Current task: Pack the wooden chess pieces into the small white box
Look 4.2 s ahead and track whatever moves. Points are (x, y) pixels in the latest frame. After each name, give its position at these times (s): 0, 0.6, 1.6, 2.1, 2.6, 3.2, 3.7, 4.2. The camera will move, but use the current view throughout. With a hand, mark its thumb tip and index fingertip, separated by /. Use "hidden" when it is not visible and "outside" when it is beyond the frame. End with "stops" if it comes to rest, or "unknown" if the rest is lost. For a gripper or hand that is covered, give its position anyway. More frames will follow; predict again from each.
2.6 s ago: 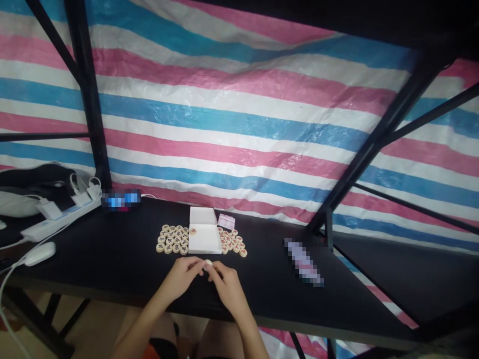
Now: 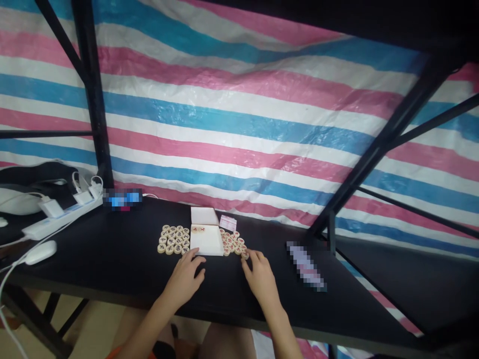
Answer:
round wooden chess piece: (245, 254) (218, 268) (210, 266) (212, 265) (210, 269) stops
left hand: (200, 269)/(206, 263) (209, 269)/(212, 271) (205, 268)/(211, 263) (206, 270)/(211, 262) (210, 271)/(213, 268) (208, 269)/(211, 265) (204, 273)/(208, 272) (204, 273)/(207, 273)
right hand: (245, 258)/(243, 252) (219, 271)/(218, 270) (211, 270)/(208, 266) (211, 268)/(210, 261) (213, 271)/(211, 268) (211, 268)/(208, 264) (212, 271)/(208, 270) (211, 273)/(209, 275)

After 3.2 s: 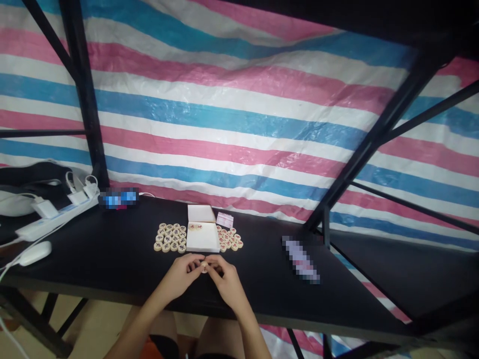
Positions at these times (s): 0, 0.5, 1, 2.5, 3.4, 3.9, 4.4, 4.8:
round wooden chess piece: (204, 266) (203, 267) (204, 266) (203, 265) (204, 263) (204, 262) (205, 227) (203, 226)
right hand: (207, 264)/(203, 261) (207, 268)/(204, 266) (207, 269)/(205, 271) (203, 269)/(202, 267) (204, 267)/(200, 265) (206, 269)/(201, 260) (210, 229)/(208, 229) (210, 227)/(206, 226)

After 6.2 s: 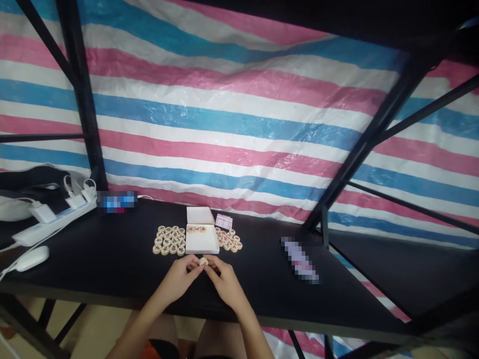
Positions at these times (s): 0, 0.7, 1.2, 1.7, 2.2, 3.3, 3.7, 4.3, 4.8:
round wooden chess piece: (203, 261) (205, 261) (202, 261) (202, 266) (203, 266) (209, 230) stops
round wooden chess piece: (227, 246) (227, 246) (227, 246) (227, 246) (227, 246) (227, 247) (228, 248) (223, 258) (203, 266)
left hand: (203, 265)/(205, 270) (201, 263)/(205, 261) (199, 265)/(201, 252) (199, 269)/(204, 266) (203, 265)/(205, 263) (197, 271)/(206, 262) (197, 271)/(205, 261) (200, 271)/(206, 270) (203, 265)/(206, 262)
right hand: (205, 266)/(200, 260) (207, 265)/(204, 263) (207, 266)/(203, 263) (203, 270)/(202, 268) (206, 272)/(203, 263) (212, 231)/(210, 231) (232, 248)/(228, 242) (228, 263)/(221, 260) (202, 271)/(200, 262)

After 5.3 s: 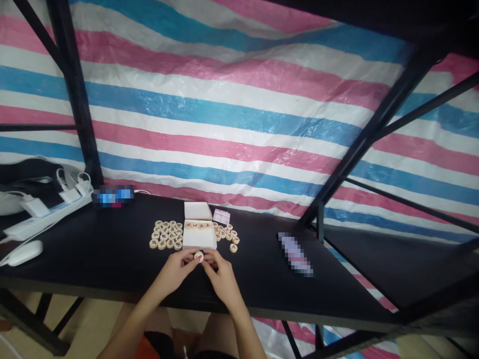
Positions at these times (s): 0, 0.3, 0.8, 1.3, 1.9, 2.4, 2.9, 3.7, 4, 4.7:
left hand: (202, 259)/(204, 252) (200, 258)/(205, 257) (201, 259)/(205, 262) (198, 255)/(200, 269) (200, 257)/(202, 264) (200, 260)/(202, 259) (198, 260)/(201, 254) (198, 261)/(203, 261) (198, 260)/(202, 261) (199, 261)/(201, 253)

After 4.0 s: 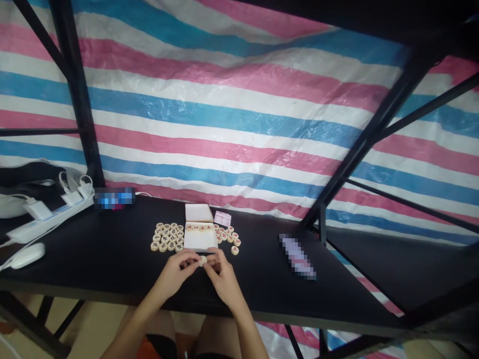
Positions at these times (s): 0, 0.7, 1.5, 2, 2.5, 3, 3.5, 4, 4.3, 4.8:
round wooden chess piece: (203, 260) (199, 259) (209, 233) stops
round wooden chess piece: (235, 250) (235, 250) hidden hidden hidden hidden (235, 251) (210, 262) (205, 262) (200, 261)
left hand: (199, 263)/(202, 263) (200, 263)/(202, 256) (195, 261)/(202, 250) (196, 264)/(202, 256) (195, 265)/(202, 256) (196, 264)/(202, 258) (196, 265)/(203, 259) (199, 265)/(205, 265) stops
right hand: (205, 263)/(204, 255) (205, 267)/(201, 259) (212, 235)/(209, 234) (210, 235)/(208, 235) (209, 238)/(205, 235) (212, 237)/(206, 233) (235, 252)/(233, 244) (214, 268)/(209, 264) (205, 268)/(202, 257) (205, 261)/(200, 260)

